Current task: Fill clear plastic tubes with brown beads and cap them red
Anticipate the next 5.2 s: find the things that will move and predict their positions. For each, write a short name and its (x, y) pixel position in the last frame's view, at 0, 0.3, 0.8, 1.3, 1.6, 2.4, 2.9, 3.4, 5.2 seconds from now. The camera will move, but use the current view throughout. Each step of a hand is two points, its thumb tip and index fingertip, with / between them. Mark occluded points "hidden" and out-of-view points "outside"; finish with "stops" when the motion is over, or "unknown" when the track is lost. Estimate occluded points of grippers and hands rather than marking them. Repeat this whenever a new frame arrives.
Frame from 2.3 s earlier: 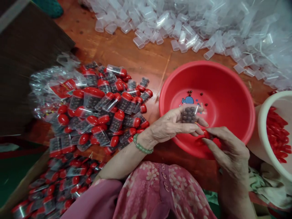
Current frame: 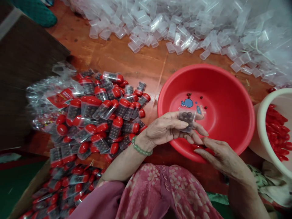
clear plastic tube: (186, 120) (187, 121) (186, 121) (185, 119) (187, 122) (190, 122) (185, 116) (191, 116) (201, 101)
red plastic cap: (202, 148) (202, 148) (204, 146) (204, 139) (213, 105) (195, 113) (189, 107) (198, 108) (210, 91)
left hand: (190, 126)/(204, 120) (193, 133)/(204, 121) (192, 135)/(203, 120) (187, 126)/(201, 119) (195, 130)/(201, 127) (201, 130)/(194, 132) (197, 116)/(192, 125) (206, 118)/(196, 126) (179, 96)/(191, 97)
right hand: (196, 150)/(196, 150) (197, 149)/(196, 150) (197, 148)/(195, 148) (201, 142)/(198, 137) (214, 106)/(217, 99) (196, 117)/(194, 111) (176, 138)/(187, 101) (184, 124)/(195, 101) (193, 109)/(217, 77)

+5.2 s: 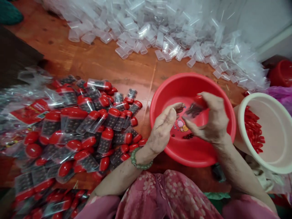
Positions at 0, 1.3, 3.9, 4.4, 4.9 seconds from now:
clear plastic tube: (193, 110) (203, 138) hidden hidden hidden
red plastic cap: (201, 101) (214, 125) hidden hidden hidden
red plastic basin: (193, 119) (193, 119) (191, 108) (197, 109) (201, 108)
clear plastic tube: hidden hidden (201, 83) (201, 121) (204, 126)
left hand: (174, 107)/(184, 106) (195, 139)/(203, 129) (170, 111)/(163, 101) (179, 112)/(168, 99) (180, 118)/(174, 100)
right hand: (186, 117)/(206, 90) (190, 138)/(216, 118) (194, 102)/(196, 87) (196, 128)/(200, 119) (202, 131)/(203, 122)

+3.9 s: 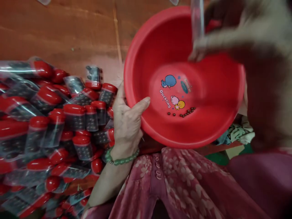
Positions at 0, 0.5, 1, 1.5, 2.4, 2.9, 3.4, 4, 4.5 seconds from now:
red plastic basin: (184, 78) (191, 76) (198, 75) (206, 72) (210, 71) (211, 67) (222, 69) (231, 74) (236, 67)
clear plastic tube: (198, 21) (197, 92) (201, 96) (197, 103) (200, 108) (204, 98) (199, 106) (193, 114) (183, 112)
left hand: (153, 90)/(139, 75) (165, 90)/(145, 70) (169, 98)/(153, 70) (178, 100)/(167, 65) (171, 102)/(165, 63) (170, 104)/(167, 61) (178, 100)/(189, 54) (197, 98)/(212, 56) (201, 102)/(204, 51)
right hand: (188, 65)/(188, 37) (192, 101)/(196, 89) (198, 103)/(199, 93) (203, 100)/(195, 102) (200, 110)/(196, 110) (200, 101)/(204, 101) unknown

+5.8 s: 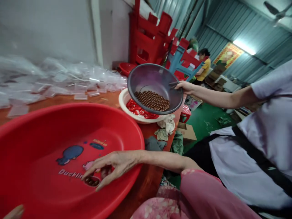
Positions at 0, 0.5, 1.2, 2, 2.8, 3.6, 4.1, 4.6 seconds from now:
red plastic basin: hidden hidden (91, 158) (83, 166) stops
clear plastic tube: (93, 179) (121, 180) (119, 165) (93, 188) (40, 211) (58, 192) (62, 181) (66, 177)
right hand: (95, 193)/(81, 184) (115, 200)/(102, 183) (116, 178)/(112, 162) (101, 194)/(86, 182) (144, 155)/(144, 155) (128, 132)/(141, 134) (112, 163)/(107, 152) (103, 169)/(108, 168)

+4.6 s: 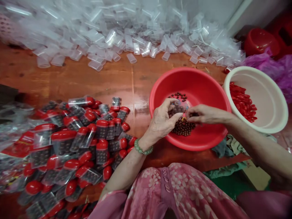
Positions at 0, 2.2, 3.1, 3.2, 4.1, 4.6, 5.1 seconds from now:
clear plastic tube: (177, 108) (180, 102) (186, 117) (186, 118) (184, 117) (185, 117) (182, 112)
red plastic cap: hidden hidden hidden (228, 96) (200, 117) (192, 113) (192, 111)
left hand: (181, 114)/(179, 104) (188, 109)/(188, 101) (199, 126)/(195, 113) (198, 127)/(196, 115) (188, 122)/(186, 121) (186, 122)/(185, 122) (183, 117)/(185, 117)

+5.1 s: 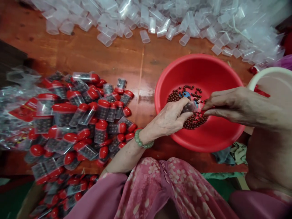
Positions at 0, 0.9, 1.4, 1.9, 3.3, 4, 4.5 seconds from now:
clear plastic tube: (191, 108) (188, 101) (183, 112) (184, 110) (186, 109) (187, 109) (184, 108)
red plastic cap: (204, 108) (216, 88) (202, 115) (198, 112) (193, 102) (196, 103) (192, 102)
left hand: (191, 114)/(193, 113) (212, 109)/(193, 101) (206, 121)/(192, 109) (203, 121)/(194, 109) (197, 115)/(189, 116) stops
right hand: (208, 112)/(206, 113) (233, 75)/(217, 64) (204, 123)/(202, 111) (199, 118)/(196, 109) (197, 106)/(187, 92) (193, 107)/(193, 95) (184, 112)/(190, 87)

